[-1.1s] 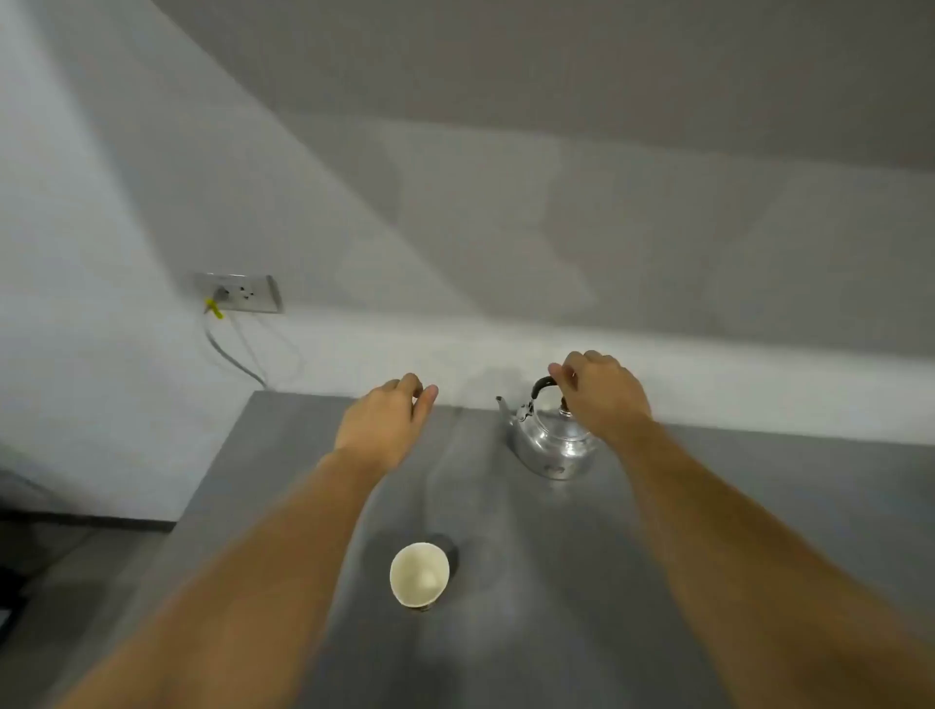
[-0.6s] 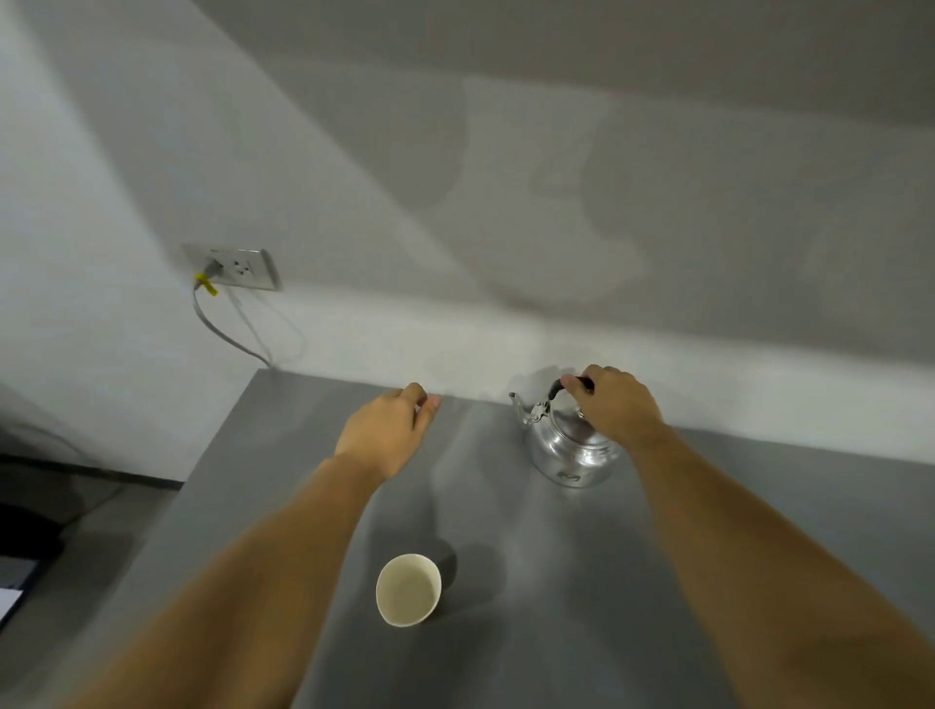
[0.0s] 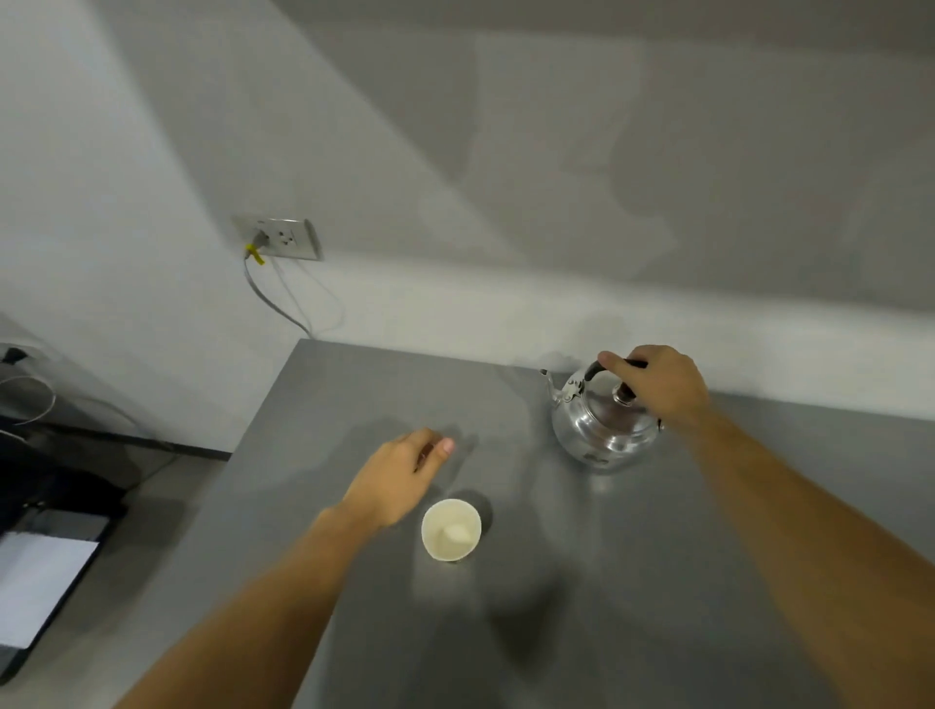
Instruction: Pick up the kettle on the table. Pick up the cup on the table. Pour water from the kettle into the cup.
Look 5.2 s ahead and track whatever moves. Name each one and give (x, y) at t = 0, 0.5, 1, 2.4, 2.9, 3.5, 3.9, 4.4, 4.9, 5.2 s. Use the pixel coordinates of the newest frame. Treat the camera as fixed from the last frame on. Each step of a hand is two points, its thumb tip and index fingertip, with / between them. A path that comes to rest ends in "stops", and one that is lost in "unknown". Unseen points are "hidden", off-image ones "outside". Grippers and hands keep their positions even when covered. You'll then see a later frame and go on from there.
silver metal kettle with black handle: (602, 421) (582, 478) (565, 516) (572, 472) stops
left hand: (447, 441)/(440, 453) (466, 574)/(444, 506) (476, 566)/(462, 509) stops
right hand: (603, 351)/(622, 383) (579, 399)/(607, 430) (514, 454)/(571, 472) (458, 479)/(496, 481) (452, 482)/(495, 488) (450, 480)/(492, 486) (450, 481)/(491, 486) (449, 484)/(483, 487) (449, 486)/(487, 492) (455, 482)/(489, 491)

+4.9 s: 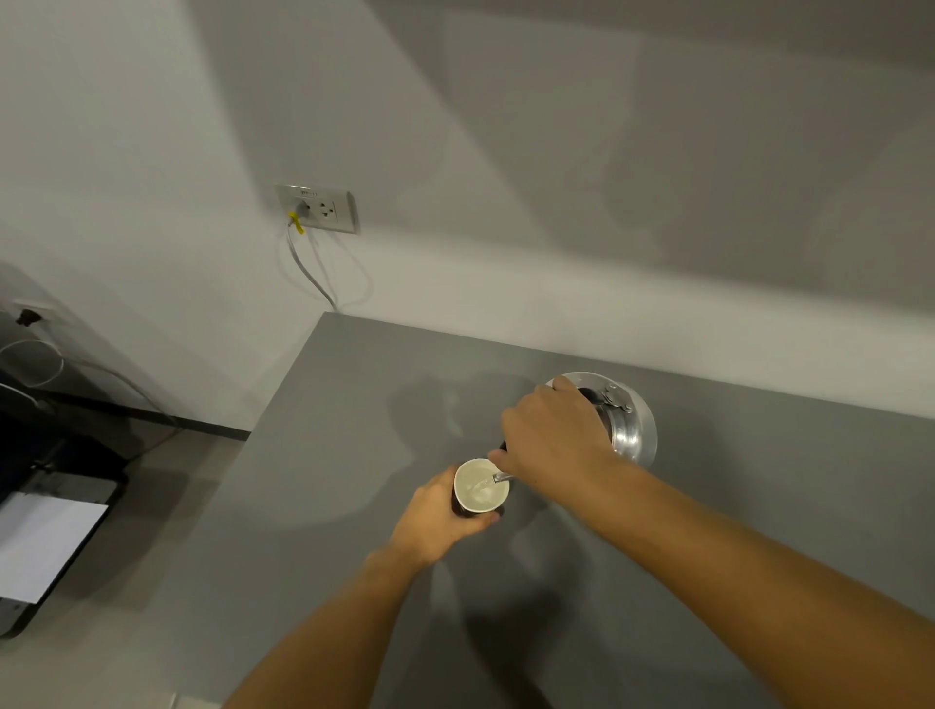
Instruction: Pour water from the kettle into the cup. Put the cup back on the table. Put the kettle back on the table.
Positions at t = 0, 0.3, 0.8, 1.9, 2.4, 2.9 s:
silver metal kettle with black handle: (600, 427) (602, 429) (597, 467) (630, 458) (618, 379) (608, 371)
left hand: (502, 519)/(490, 471) (500, 521)/(488, 474) (501, 521)/(486, 473) (487, 381)/(475, 410) (501, 342)/(487, 372) (502, 340)/(488, 371)
right hand: (489, 439)/(529, 441) (494, 435)/(531, 441) (519, 432)/(558, 440) (617, 371)/(640, 412) (630, 311)/(639, 342) (618, 300)/(628, 328)

